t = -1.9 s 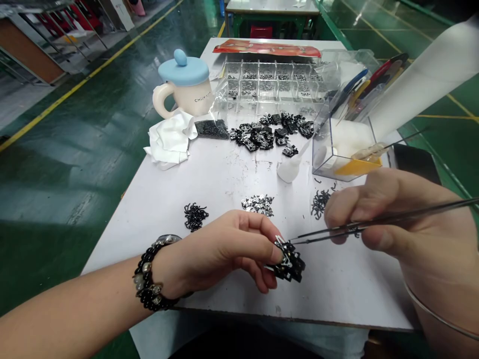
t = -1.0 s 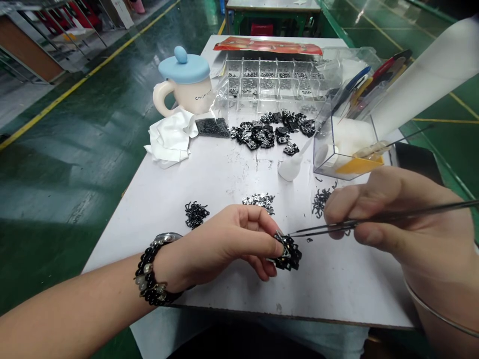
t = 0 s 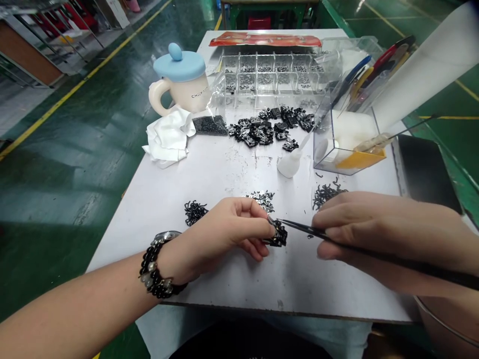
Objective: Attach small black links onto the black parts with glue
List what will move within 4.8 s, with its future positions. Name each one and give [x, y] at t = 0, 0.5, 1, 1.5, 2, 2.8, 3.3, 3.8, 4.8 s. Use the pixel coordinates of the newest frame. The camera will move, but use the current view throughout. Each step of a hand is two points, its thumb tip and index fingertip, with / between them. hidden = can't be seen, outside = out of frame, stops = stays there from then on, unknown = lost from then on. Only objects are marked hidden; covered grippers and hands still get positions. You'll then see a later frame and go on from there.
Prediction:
black ornamental part: [277, 233] [275, 231] [272, 222] [273, 217] [275, 221] [279, 220] [282, 235] [280, 235] [279, 230]
black tweezers: [378, 255] [364, 272] [352, 270] [300, 247] [299, 253] [377, 254] [365, 258] [329, 277] [324, 272]
left hand: [282, 235]/[270, 226] [280, 232]/[267, 224] [276, 228]/[266, 219] [279, 225]/[267, 217] [278, 228]/[268, 220] [283, 224]/[268, 216] [295, 251]/[277, 228] [290, 250]/[276, 230] [289, 246]/[275, 226]
right hand: [319, 249]/[321, 249] [318, 250]/[346, 273] [312, 245]/[341, 274] [313, 277]/[320, 296] [310, 297]/[304, 302] [396, 271]/[390, 277] [297, 224]/[290, 222] [301, 224]/[289, 223] [301, 225]/[290, 222]

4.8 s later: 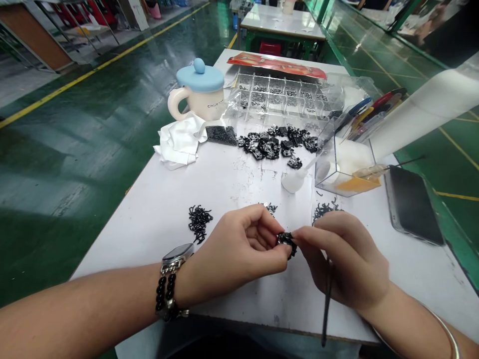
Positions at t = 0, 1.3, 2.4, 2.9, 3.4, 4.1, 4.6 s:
black tweezers: [329, 287] [333, 234] [335, 248] [339, 226] [358, 229] [336, 235] [343, 234]
left hand: [295, 259]/[282, 239] [302, 251]/[286, 246] [295, 248]/[280, 235] [300, 244]/[283, 239] stops
right hand: [307, 240]/[298, 237] [288, 229]/[298, 240] [292, 228]/[294, 237] [287, 226]/[293, 234] [301, 225]/[297, 222] [290, 229]/[295, 235] [290, 230]/[295, 236]

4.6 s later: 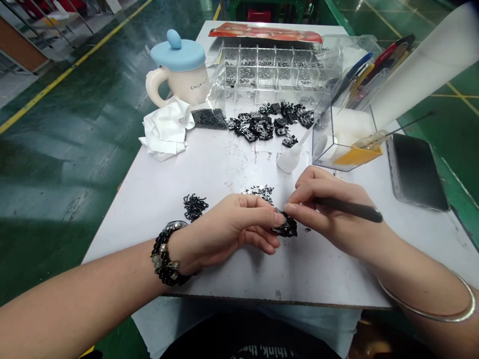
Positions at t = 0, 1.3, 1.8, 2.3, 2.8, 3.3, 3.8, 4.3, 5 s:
black ornamental part: [286, 225] [287, 212] [286, 213] [288, 210] [290, 202] [290, 208] [290, 213] [286, 220] [281, 211]
black tweezers: [339, 205] [316, 185] [289, 198] [297, 207] stops
left hand: [293, 221]/[281, 220] [286, 219]/[272, 205] [284, 221]/[264, 201] [284, 208]/[267, 194] [281, 206]/[270, 174] [270, 214]/[293, 201] [268, 214]/[292, 207] [268, 218]/[291, 211] [275, 216]/[287, 206]
right hand: [284, 208]/[290, 214] [314, 195]/[303, 186] [310, 207]/[295, 206] [298, 224]/[296, 197] [300, 209]/[299, 197] [299, 211]/[296, 202] [296, 214]/[292, 206] [293, 214]/[294, 214] [288, 219]/[288, 210]

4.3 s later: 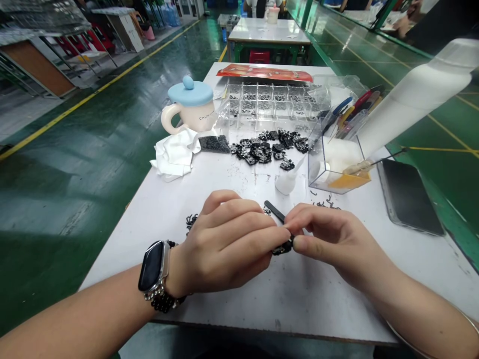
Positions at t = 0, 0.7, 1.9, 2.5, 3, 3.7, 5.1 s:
black ornamental part: [283, 245] [278, 236] [281, 235] [280, 233] [281, 234] [279, 243] [282, 255]
small white glue bottle: [287, 182] [287, 182] [287, 182] [287, 182] [287, 182] [287, 182] [359, 228]
left hand: [267, 242]/[286, 238] [273, 241]/[284, 232] [280, 239]/[281, 229] [283, 238]/[280, 225] [284, 240]/[285, 230] [282, 245]/[276, 236] [281, 257]/[280, 251]
right hand: [289, 240]/[290, 238] [285, 244]/[284, 235] [280, 249]/[287, 227] [277, 247]/[285, 225] [289, 245]/[290, 219] [290, 191]/[297, 185] [356, 217]/[369, 230]

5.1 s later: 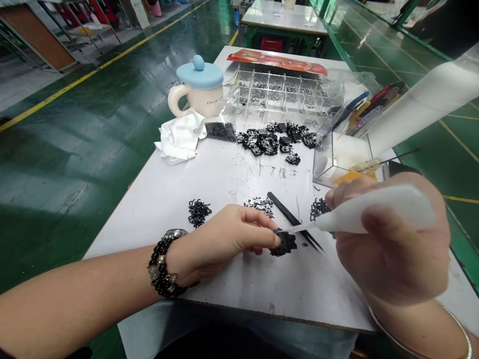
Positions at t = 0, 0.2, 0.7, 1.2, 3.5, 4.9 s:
small white glue bottle: [374, 211] [371, 211] [373, 211] [396, 215] [291, 172] [291, 172]
thin applicator stick: [390, 160] [390, 160] [390, 160] [390, 160] [355, 198] hidden
right hand: [368, 204]/[378, 219] [369, 205]/[376, 217] [371, 207]/[377, 216] [395, 211]/[386, 216] [367, 185]/[418, 170] unknown

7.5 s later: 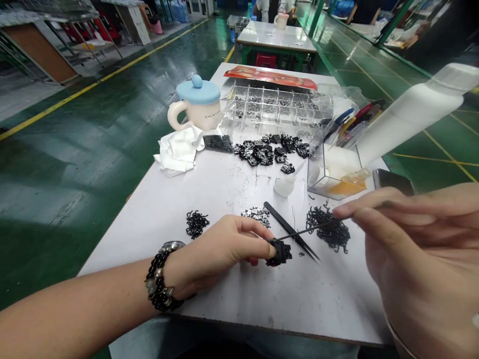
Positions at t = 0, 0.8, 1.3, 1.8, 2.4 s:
thin applicator stick: [332, 221] [327, 222] [350, 189] [370, 159] [370, 159]
right hand: [353, 218]/[412, 214] [351, 219]/[398, 217] unknown

